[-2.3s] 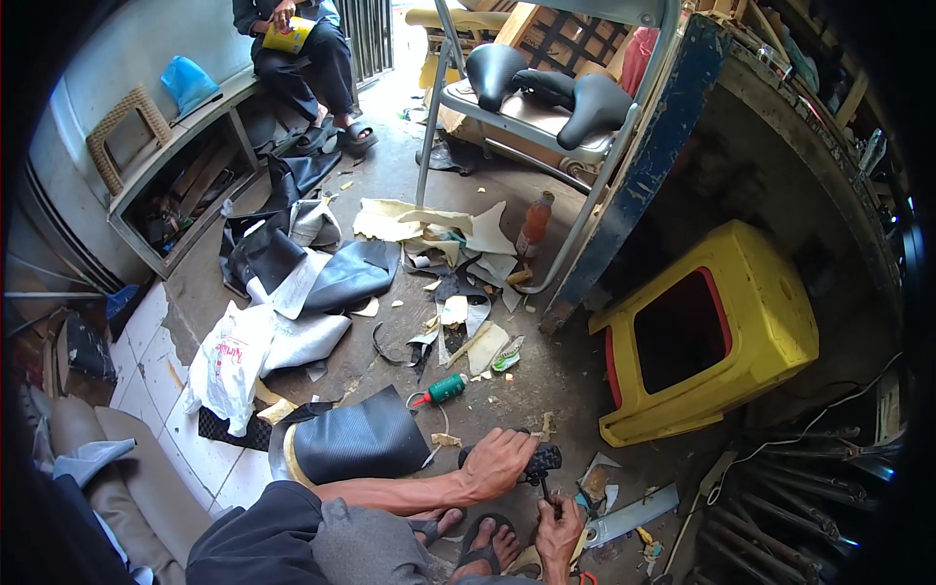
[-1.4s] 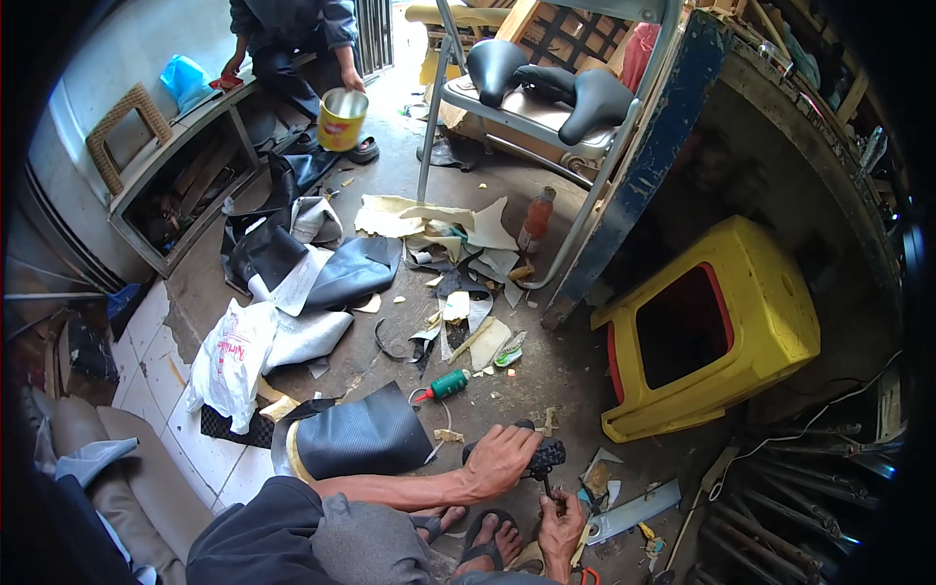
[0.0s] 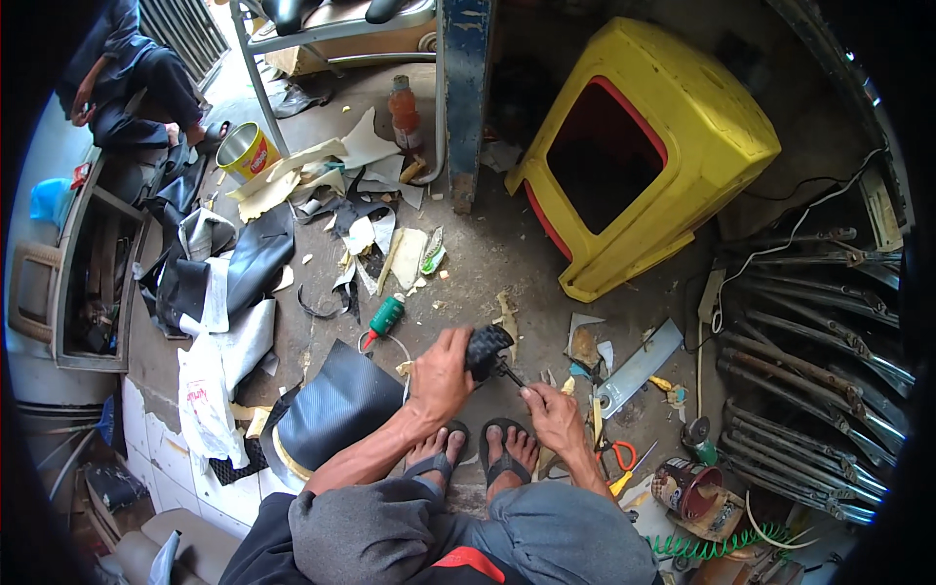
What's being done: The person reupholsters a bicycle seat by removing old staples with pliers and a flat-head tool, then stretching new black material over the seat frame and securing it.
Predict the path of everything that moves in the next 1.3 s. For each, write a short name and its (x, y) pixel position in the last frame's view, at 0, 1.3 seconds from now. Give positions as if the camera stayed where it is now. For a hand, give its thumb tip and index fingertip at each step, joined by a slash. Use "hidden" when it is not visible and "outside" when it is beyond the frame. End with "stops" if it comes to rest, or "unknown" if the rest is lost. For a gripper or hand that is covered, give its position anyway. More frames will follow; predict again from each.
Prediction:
black bicycle seat: (480, 351) (441, 367)
long flat-head metal tool: (522, 385) (558, 401)
left hand: (462, 372)/(469, 332) (438, 341)/(435, 314)
right hand: (526, 391)/(528, 390) (610, 444)/(602, 411)

